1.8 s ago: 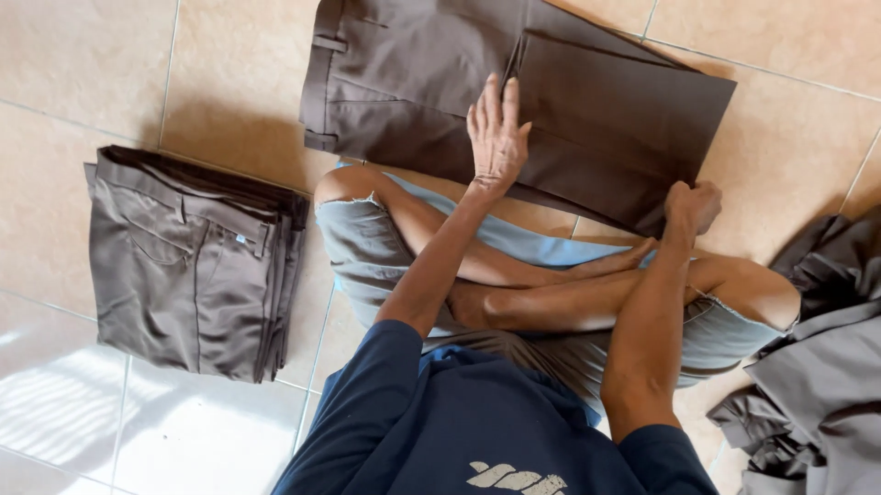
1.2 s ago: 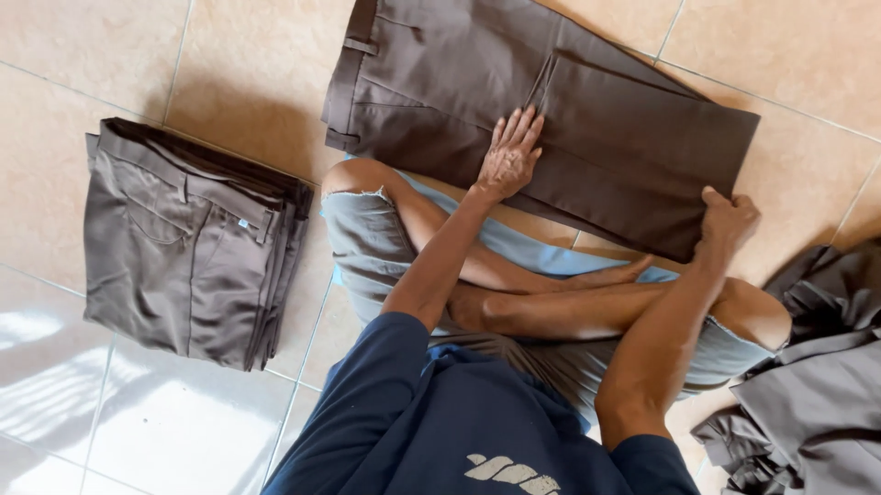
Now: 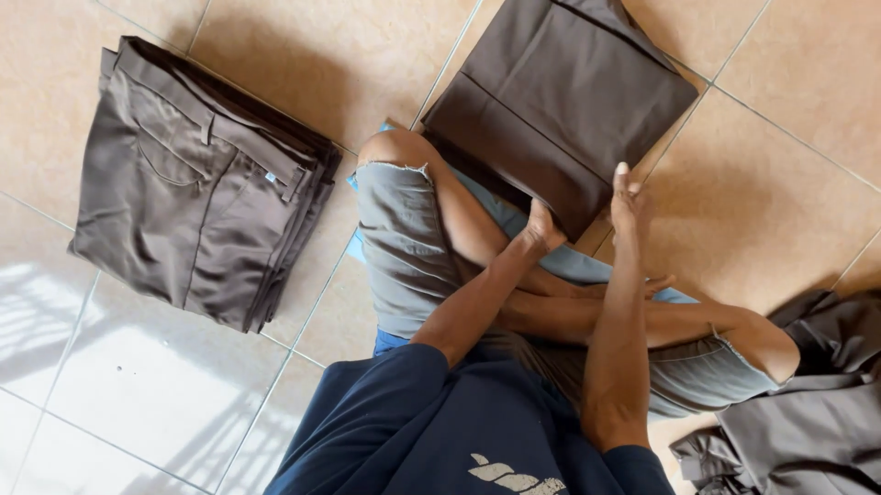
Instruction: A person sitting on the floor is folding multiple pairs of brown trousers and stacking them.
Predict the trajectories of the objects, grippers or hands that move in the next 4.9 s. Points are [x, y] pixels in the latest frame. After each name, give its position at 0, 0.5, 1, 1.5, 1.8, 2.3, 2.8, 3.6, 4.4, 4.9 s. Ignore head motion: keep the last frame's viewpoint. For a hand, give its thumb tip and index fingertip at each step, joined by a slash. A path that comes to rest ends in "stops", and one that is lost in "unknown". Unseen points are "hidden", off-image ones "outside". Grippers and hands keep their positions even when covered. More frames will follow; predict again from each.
brown trousers: [557, 107] [617, 135] [613, 134] [613, 49] [639, 131] [613, 146] [625, 145] [660, 136] [659, 127] [610, 138]
left hand: [582, 202]/[599, 208] [565, 194]/[566, 188] [541, 128]/[526, 98] unknown
right hand: [624, 163]/[637, 182] [665, 178]/[729, 180] [625, 165]/[667, 154] [794, 107]/[769, 70] [720, 222]/[717, 218] [671, 224]/[691, 226] [593, 220]/[607, 212] [696, 193]/[750, 206] [634, 184]/[682, 181] [675, 178]/[703, 185]

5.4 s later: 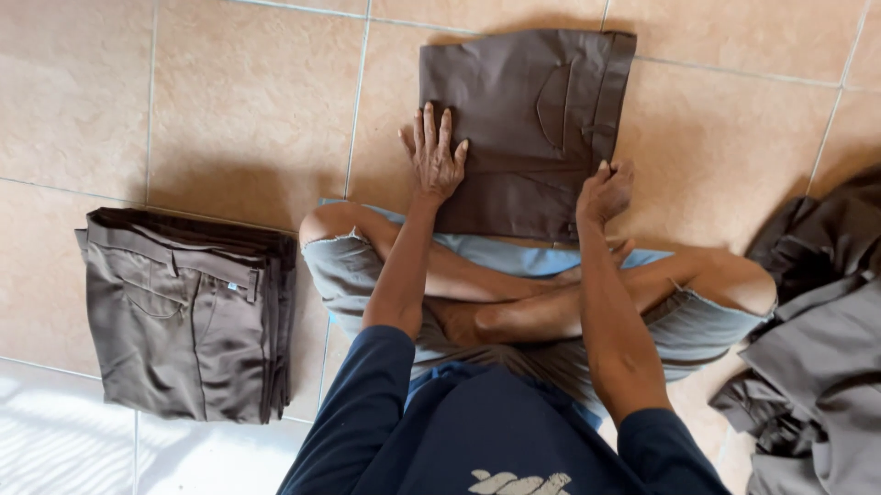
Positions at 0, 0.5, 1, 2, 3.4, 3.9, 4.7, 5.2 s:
brown trousers: [522, 135] [522, 148] [527, 138] [518, 147] [528, 145] [533, 129] [303, 182] [235, 325]
left hand: [466, 147]/[448, 116] [476, 109]/[453, 74] [480, 94]/[456, 59] [450, 124]/[418, 100] [457, 154]/[436, 144] [444, 134]/[435, 122] [215, 259]/[200, 244] [159, 414]/[150, 405]
right hand: [607, 169]/[612, 173] [594, 188]/[598, 151] [598, 153]/[611, 147] [607, 142]/[615, 151] [583, 162]/[610, 149] [614, 141]/[613, 113] [394, 124]/[369, 99] [292, 244]/[258, 236]

